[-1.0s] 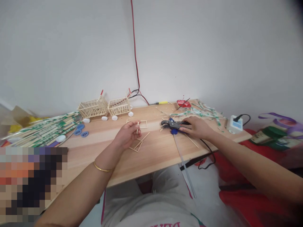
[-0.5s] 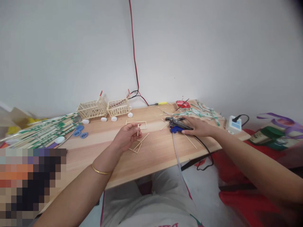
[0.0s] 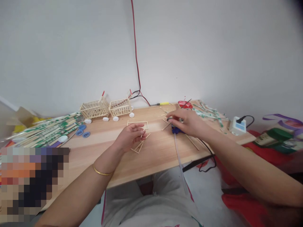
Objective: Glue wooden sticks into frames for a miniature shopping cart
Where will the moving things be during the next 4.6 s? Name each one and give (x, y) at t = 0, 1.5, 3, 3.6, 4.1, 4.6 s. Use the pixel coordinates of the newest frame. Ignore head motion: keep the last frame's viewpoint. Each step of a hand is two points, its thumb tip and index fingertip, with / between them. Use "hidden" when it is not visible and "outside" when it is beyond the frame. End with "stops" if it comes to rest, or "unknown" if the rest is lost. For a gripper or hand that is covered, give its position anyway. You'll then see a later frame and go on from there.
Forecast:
rectangular wooden stick frame: (137, 146) (132, 140) stops
short wooden stick: (143, 134) hidden (138, 145) stops
left hand: (146, 132)/(144, 126) (130, 144)/(132, 146) (133, 150)/(133, 152) stops
right hand: (170, 120)/(167, 118) (147, 136)/(145, 139) (142, 139)/(139, 142) (140, 143)/(138, 146) (141, 139)/(137, 142) (151, 138)/(150, 140)

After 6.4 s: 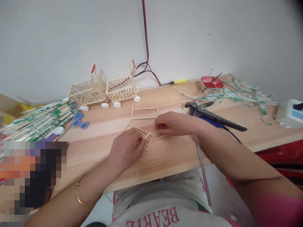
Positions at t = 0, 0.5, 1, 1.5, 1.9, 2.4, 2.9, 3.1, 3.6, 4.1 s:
short wooden stick: (147, 136) (144, 138) (141, 141) stops
left hand: (143, 140)/(140, 144) (144, 142)/(141, 148) (125, 130)/(122, 129) (125, 130)/(122, 134) (126, 129)/(123, 134) (127, 130)/(124, 134) (126, 130)/(124, 133) (127, 130)/(124, 133) (127, 130)/(125, 132) (125, 127)/(125, 132)
right hand: (161, 132)/(160, 132) (158, 132)/(157, 132) (159, 130)/(158, 131) (152, 132)/(152, 133) (150, 133)/(151, 134) (150, 134)/(152, 135) (149, 135)/(152, 136) (150, 135)/(152, 137) (150, 136)/(153, 138) (152, 134)/(153, 135)

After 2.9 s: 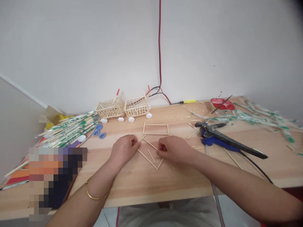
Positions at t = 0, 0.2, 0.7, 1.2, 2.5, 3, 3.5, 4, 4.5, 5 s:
short wooden stick: (151, 156) (151, 156) (151, 156) (151, 156) (151, 156) (151, 156) (151, 155) (139, 141) stops
right hand: (160, 151)/(163, 152) (161, 151)/(162, 153) (160, 152)/(163, 154) (162, 150)/(163, 151) (165, 135)/(163, 135) (154, 154)/(150, 154) (153, 151)/(153, 153) (146, 141)/(145, 144) (143, 140)/(143, 143) (146, 138)/(144, 140)

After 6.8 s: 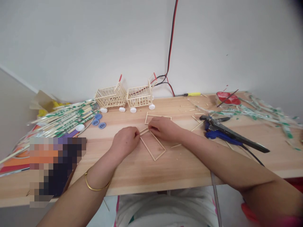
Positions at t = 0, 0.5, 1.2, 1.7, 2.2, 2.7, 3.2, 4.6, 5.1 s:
rectangular wooden stick frame: (152, 145) (153, 145) (153, 145) (153, 145) (154, 145) (155, 146) (154, 147) (158, 138) (162, 145)
left hand: (138, 135)/(138, 139) (138, 135)/(138, 139) (138, 135)/(138, 139) (139, 135)/(139, 136) (147, 133)/(145, 136) (146, 132)/(146, 130) (144, 130)/(141, 130) (146, 132)/(142, 129) (152, 139)/(147, 129)
right hand: (151, 129)/(151, 131) (150, 129)/(151, 131) (151, 129)/(151, 131) (153, 127)/(151, 128) (159, 113)/(157, 113) (177, 115)/(185, 121) (166, 142)/(168, 143) (163, 131)/(162, 130) (151, 135)/(153, 135)

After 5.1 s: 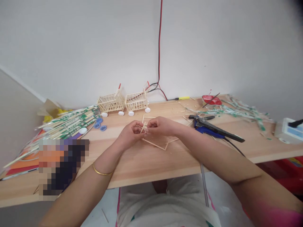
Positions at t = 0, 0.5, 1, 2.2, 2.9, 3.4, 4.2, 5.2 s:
rectangular wooden stick frame: (155, 138) (156, 138) (154, 138) (138, 133) (138, 132) (133, 130) stops
long wooden stick: (173, 141) (173, 141) (173, 141) (173, 141) (173, 141) (172, 135) (171, 128) (166, 129)
short wooden stick: hidden hidden hidden (189, 112) (179, 120) (177, 130) (166, 133) (165, 133)
left hand: (148, 136)/(143, 128) (149, 138)/(148, 132) (147, 136)/(144, 131) (134, 129)/(129, 126) (137, 124)/(137, 124) (176, 131)/(176, 131) (170, 134)/(167, 136) (163, 138)/(164, 139)
right hand: (147, 132)/(149, 133) (148, 132)/(149, 133) (152, 127)/(153, 128) (192, 118)/(192, 118) (182, 123)/(179, 122) (179, 127)/(178, 127) (178, 131)/(181, 133) (165, 135)/(165, 136)

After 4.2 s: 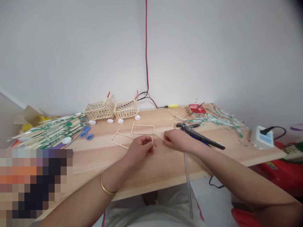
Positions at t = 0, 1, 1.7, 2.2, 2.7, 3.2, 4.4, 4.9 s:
black cutting pliers: (198, 136) (198, 136) (198, 136) (198, 136) (195, 133) (201, 123) (169, 139) (169, 147)
long wooden stick: (160, 137) (154, 138) (153, 139) (158, 133) (152, 127) (152, 125) (147, 121) (150, 132)
short wooden stick: (153, 143) (153, 142) (152, 141) (154, 140) (152, 137) (152, 135) (146, 131) hidden
left hand: (156, 143)/(154, 146) (151, 147)/(152, 148) (152, 147)/(155, 137) (157, 145)/(156, 147) (155, 141)/(154, 144) (157, 141)/(157, 140) (151, 137)/(149, 138) (149, 135)/(151, 135)
right hand: (166, 140)/(169, 142) (153, 144)/(153, 146) (152, 145)/(152, 147) (159, 144)/(159, 139) (199, 136)/(201, 138) (208, 120)/(205, 134) (173, 166)/(161, 142) (183, 170)/(171, 141)

